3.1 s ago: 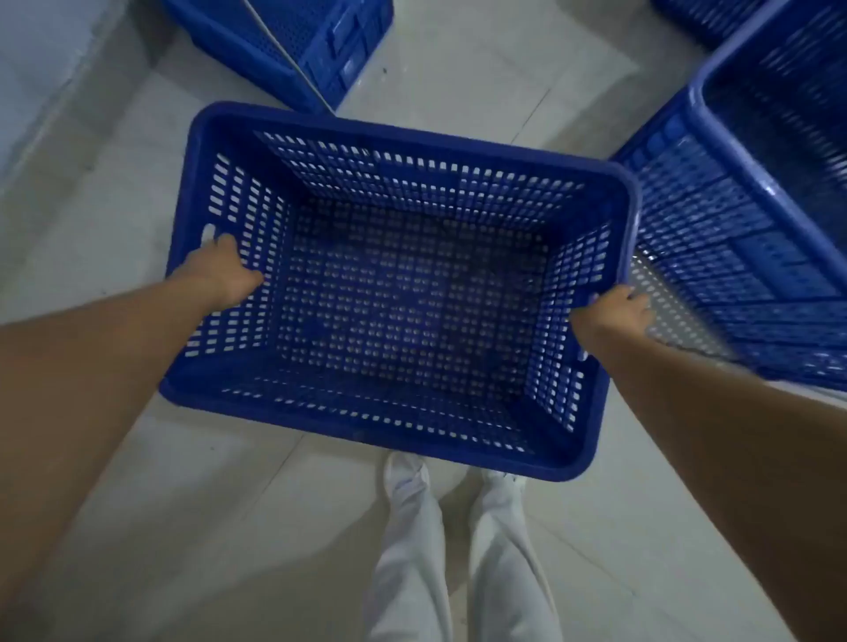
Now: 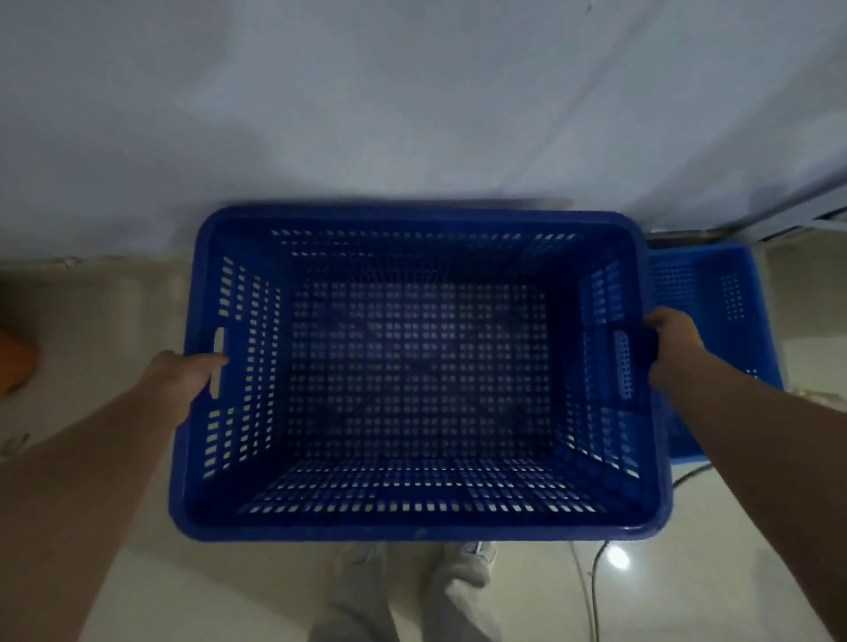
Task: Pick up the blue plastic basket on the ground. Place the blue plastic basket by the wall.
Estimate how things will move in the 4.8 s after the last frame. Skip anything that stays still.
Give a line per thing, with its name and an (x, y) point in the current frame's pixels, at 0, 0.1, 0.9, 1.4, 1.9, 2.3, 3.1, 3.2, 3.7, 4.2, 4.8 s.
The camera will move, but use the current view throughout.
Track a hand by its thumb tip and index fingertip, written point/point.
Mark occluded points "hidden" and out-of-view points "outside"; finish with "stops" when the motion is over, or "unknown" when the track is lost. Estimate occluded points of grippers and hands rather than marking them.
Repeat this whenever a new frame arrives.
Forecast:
dark blue plastic basket: (421, 371) (424, 362) (429, 349) stops
right hand: (636, 322)/(629, 326) (642, 304)/(630, 304) (623, 296)/(597, 327) unknown

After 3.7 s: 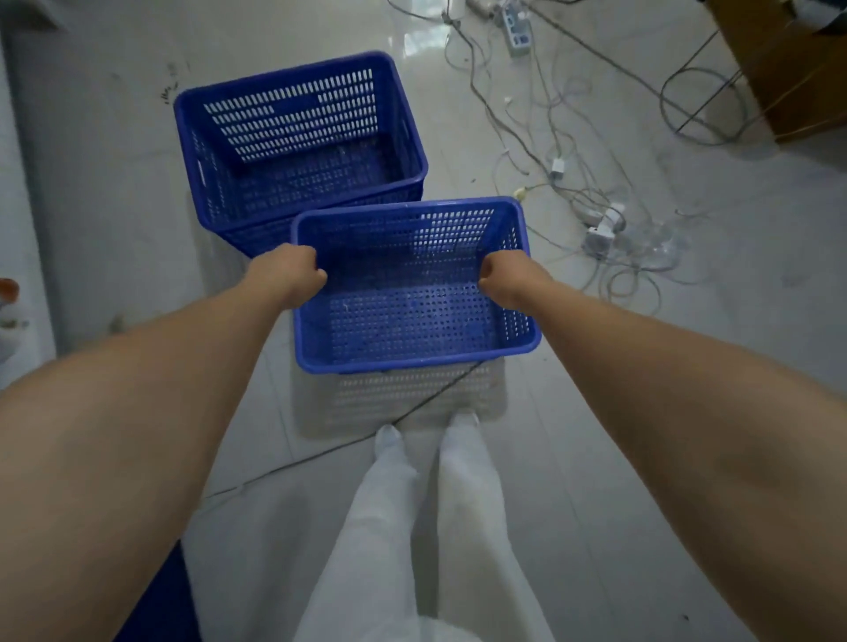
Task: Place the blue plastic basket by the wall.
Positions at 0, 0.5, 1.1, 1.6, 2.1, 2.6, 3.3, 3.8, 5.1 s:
blue plastic basket: (413, 287) (413, 287) (408, 301) (411, 316) (407, 355) (364, 297) (246, 264) (161, 377) outside
left hand: (316, 271)/(305, 281) (334, 287)/(323, 289) (328, 296)/(293, 287) (316, 298)/(298, 308) (273, 326)/(274, 341) (111, 287)/(127, 329) outside outside outside
right hand: (487, 282)/(486, 287) (491, 275)/(491, 279) (509, 283)/(534, 261) (514, 279)/(529, 281) (526, 280)/(535, 288) (515, 204)/(526, 215) (409, 51)/(430, 73) (191, 77)/(220, 89) outside

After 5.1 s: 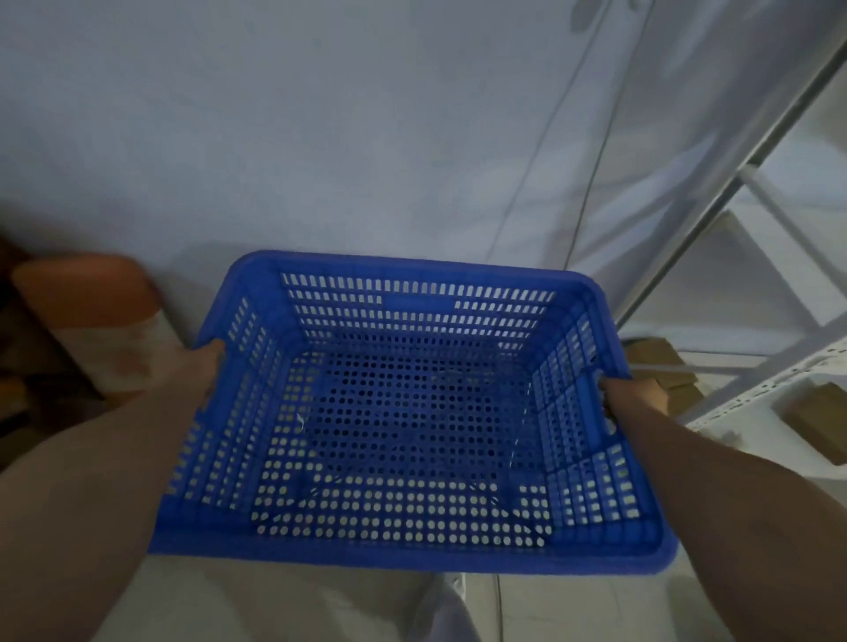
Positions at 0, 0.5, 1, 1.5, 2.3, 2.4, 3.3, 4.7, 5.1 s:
blue plastic basket: (414, 413) (408, 363) (400, 337) (403, 338) (409, 355) stops
left hand: (223, 338)/(209, 362) (260, 301)/(253, 329) (272, 279)/(265, 314) (290, 294)/(289, 317) (300, 319)/(294, 327) (300, 317)/(295, 326) (307, 313)/(301, 327) (324, 314)/(319, 323) (352, 283)/(346, 285)

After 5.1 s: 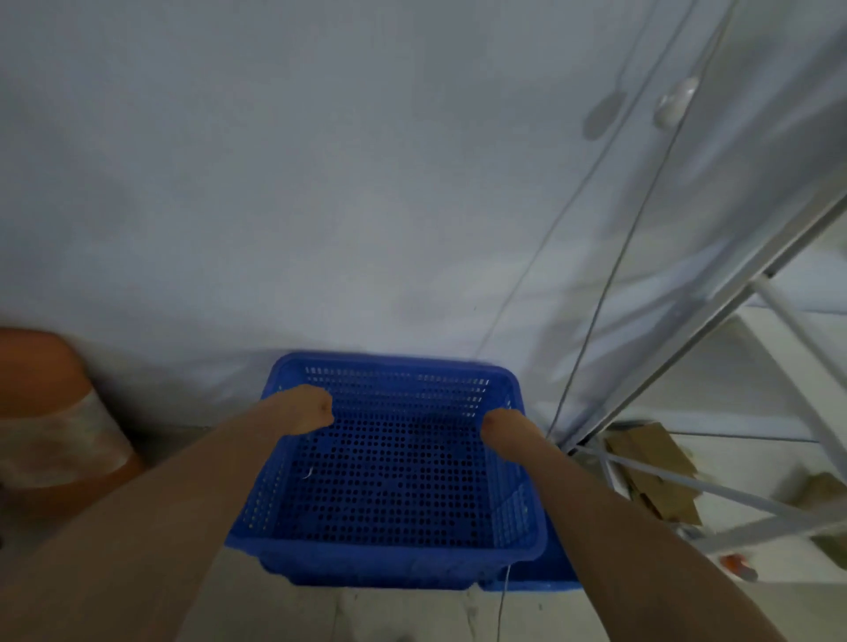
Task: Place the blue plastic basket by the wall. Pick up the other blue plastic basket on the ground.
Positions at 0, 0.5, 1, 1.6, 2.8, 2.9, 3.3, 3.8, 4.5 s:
left hand: (324, 411)/(316, 419) (288, 516)/(263, 532) outside outside outside outside outside outside outside
right hand: (490, 428)/(492, 441) (518, 571)/(521, 610) outside unknown

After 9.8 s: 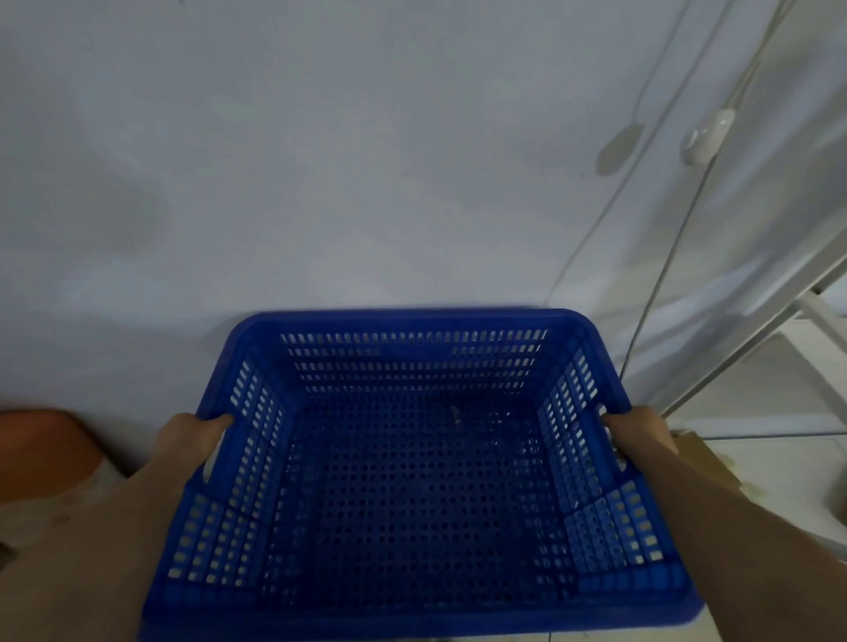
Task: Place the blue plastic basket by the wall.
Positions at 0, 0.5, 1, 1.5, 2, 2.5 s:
left hand: (233, 416)/(215, 445) (232, 422)/(215, 450) (233, 418)/(216, 446) (232, 428)/(211, 440) (233, 414)/(209, 421) (230, 419)/(204, 423)

